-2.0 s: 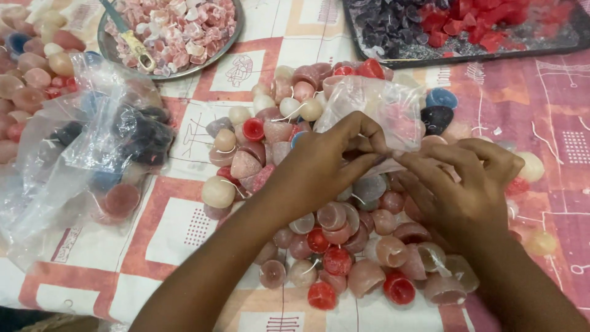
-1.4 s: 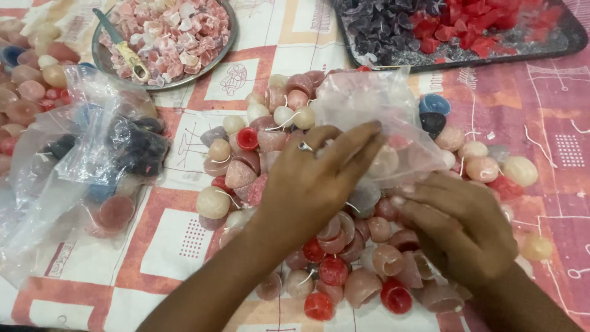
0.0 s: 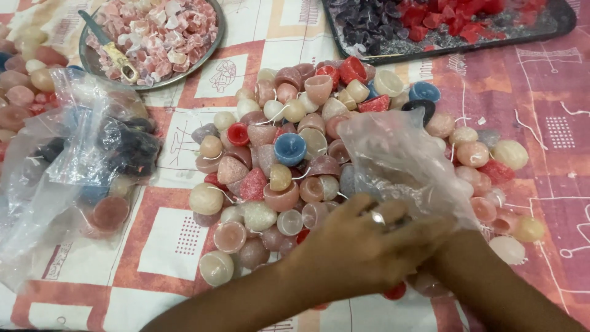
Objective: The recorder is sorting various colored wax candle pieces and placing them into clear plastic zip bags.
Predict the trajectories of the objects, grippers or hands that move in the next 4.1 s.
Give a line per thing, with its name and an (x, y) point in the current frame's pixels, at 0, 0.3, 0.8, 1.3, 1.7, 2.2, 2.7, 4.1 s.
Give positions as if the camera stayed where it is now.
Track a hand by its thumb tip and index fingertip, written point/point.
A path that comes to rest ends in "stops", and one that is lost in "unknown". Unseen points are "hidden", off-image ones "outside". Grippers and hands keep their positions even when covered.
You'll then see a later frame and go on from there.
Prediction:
large clear zip bag: (406, 166) (411, 153) (408, 93) (408, 130) (404, 129) (387, 159) (400, 116) (388, 138)
black wax candle: (419, 111) (419, 111) hidden hidden hidden (484, 148) (399, 145) hidden
left hand: (422, 256)/(449, 233) (428, 218)/(470, 190) (319, 105)/(382, 49) (324, 154)/(387, 88) (321, 153)/(381, 86) (325, 150)/(375, 82) (347, 151)/(389, 86) (329, 152)/(377, 82)
right hand: (424, 253)/(412, 223) (422, 245)/(406, 208) (447, 114)/(444, 91) (437, 123)/(426, 96) (423, 123)/(425, 82) (470, 175)/(501, 91) (396, 171)/(396, 115) (428, 170)/(423, 97)

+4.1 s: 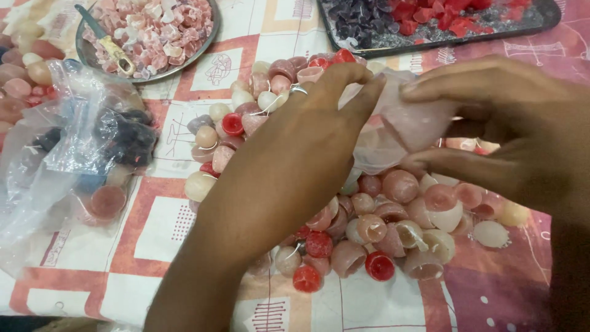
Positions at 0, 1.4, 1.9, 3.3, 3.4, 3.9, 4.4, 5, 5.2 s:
large clear zip bag: (383, 129) (407, 110) (388, 133) (400, 112) (402, 114) (401, 114) (391, 122) (370, 102) (407, 99)
black wax candle: hidden hidden hidden hidden hidden hidden hidden (319, 136) (351, 147)
grey wax candle: hidden (348, 190) (444, 123) hidden hidden hidden hidden hidden (380, 122)
large pink wax candle: hidden hidden hidden hidden hidden hidden (481, 104) (385, 114) (430, 121)
left hand: (326, 142)/(372, 75) (325, 142)/(378, 78) (329, 157)/(383, 88) (337, 150)/(374, 75) (336, 151)/(372, 77) (345, 167)/(375, 77) (340, 165)/(374, 79) (339, 65)/(360, 66) (338, 59)/(332, 51)
right hand: (420, 159)/(416, 89) (356, 206)/(351, 161) (422, 179)/(420, 117) (478, 123)/(473, 104) (447, 126)/(445, 103) (438, 120)/(437, 91) (512, 112)/(486, 55) (438, 110)/(455, 82) (474, 84)/(499, 56)

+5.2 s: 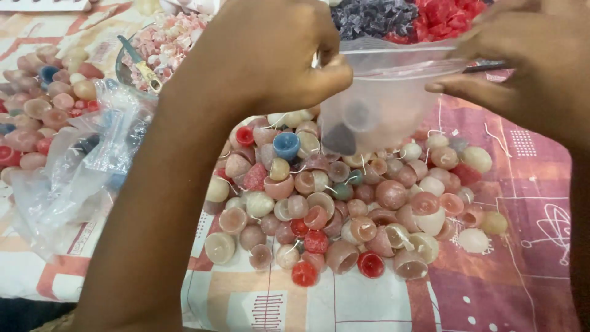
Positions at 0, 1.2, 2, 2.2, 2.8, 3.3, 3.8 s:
large clear zip bag: (383, 100) (395, 136) (392, 153) (386, 155) (379, 163) (234, 92) (124, 153)
black wax candle: (338, 140) hidden hidden hidden hidden (217, 139) hidden
grey wax candle: (358, 115) hidden hidden hidden hidden (224, 107) hidden
large pink wax candle: (398, 115) (395, 156) hidden hidden hidden (254, 103) (160, 174)
left hand: (324, 66)/(321, 61) (350, 129)/(364, 118) (359, 149)/(362, 139) (355, 147)/(363, 129) (363, 171)/(368, 164) (207, 103)/(202, 107) (148, 180)/(133, 156)
right hand: (438, 89)/(456, 67) (435, 134)/(435, 115) (426, 147)/(419, 133) (413, 166)/(406, 143) (410, 180)/(403, 165) (414, 168)/(412, 135) (418, 157)/(416, 142)

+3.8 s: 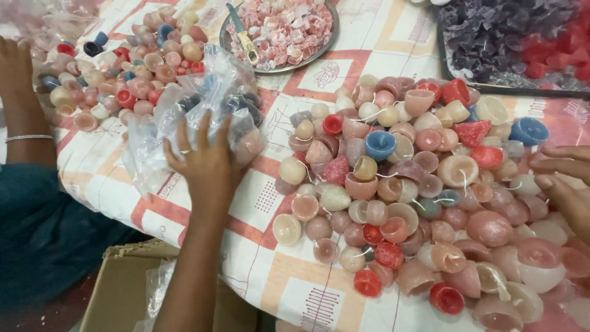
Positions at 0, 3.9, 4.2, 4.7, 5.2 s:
large clear zip bag: (221, 120) (216, 132) stops
large pink wax candle: (247, 146) (249, 134) stops
small zip bag with red stripe: hidden (389, 149) (482, 137) (526, 145) (522, 120)
left hand: (230, 147)/(222, 123) (371, 124)/(348, 84) (478, 113)/(463, 71) (528, 178)/(520, 160) (531, 168)/(537, 158)

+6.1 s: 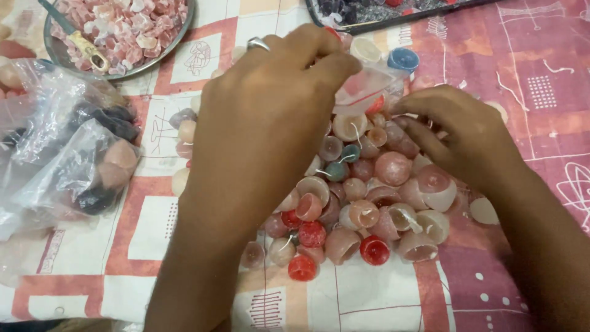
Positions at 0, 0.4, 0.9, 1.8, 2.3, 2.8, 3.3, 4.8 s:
small zip bag with red stripe: (369, 90) (371, 94) (377, 104) (349, 106) (331, 86) (357, 92) hidden (365, 100)
pair of small teal candles: (342, 163) (342, 163) (434, 150) (373, 100) hidden hidden hidden hidden
small grey-green candle: hidden hidden (292, 242) (292, 242) (292, 242) (294, 237) (331, 203) hidden
left hand: (318, 83)/(345, 57) (322, 107)/(353, 77) (331, 114)/(362, 87) (332, 105)/(340, 84) (309, 107)/(313, 79) (273, 125)/(273, 109) (258, 150)/(256, 143) (320, 139)/(335, 113)
right hand: (408, 116)/(407, 104) (378, 157)/(362, 142) (459, 159)/(452, 137) (374, 110)/(382, 80) (392, 125)/(388, 119) (329, 246)/(312, 244) (378, 213)/(360, 198) (368, 159)/(368, 145)

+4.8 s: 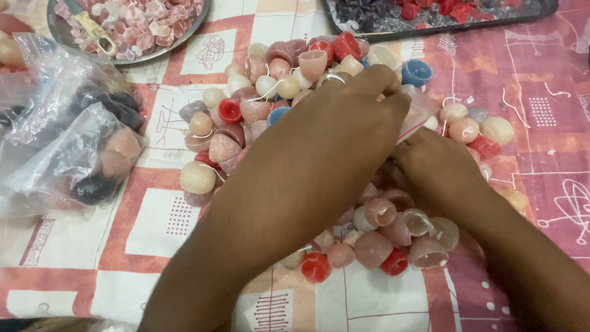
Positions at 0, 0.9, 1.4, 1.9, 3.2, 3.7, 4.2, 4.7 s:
small zip bag with red stripe: (415, 113) (405, 108) (416, 131) (417, 133) (393, 85) (414, 121) (384, 92) (390, 83)
small cream candle: hidden hidden hidden hidden hidden (430, 112) (368, 95) (365, 98)
left hand: (363, 147)/(381, 123) (373, 125)/(399, 94) (370, 144)/(408, 114) (357, 163)/(396, 123) (355, 93)/(387, 57) (366, 144)/(408, 103) (363, 122)/(389, 70) (350, 94)/(387, 49)
right hand: (384, 171)/(383, 157) (417, 141)/(412, 118) (403, 145)/(413, 129) (449, 136)/(457, 115) (392, 140)/(386, 119) (444, 124)/(430, 102) (475, 97)/(465, 86) (483, 97)/(479, 82)

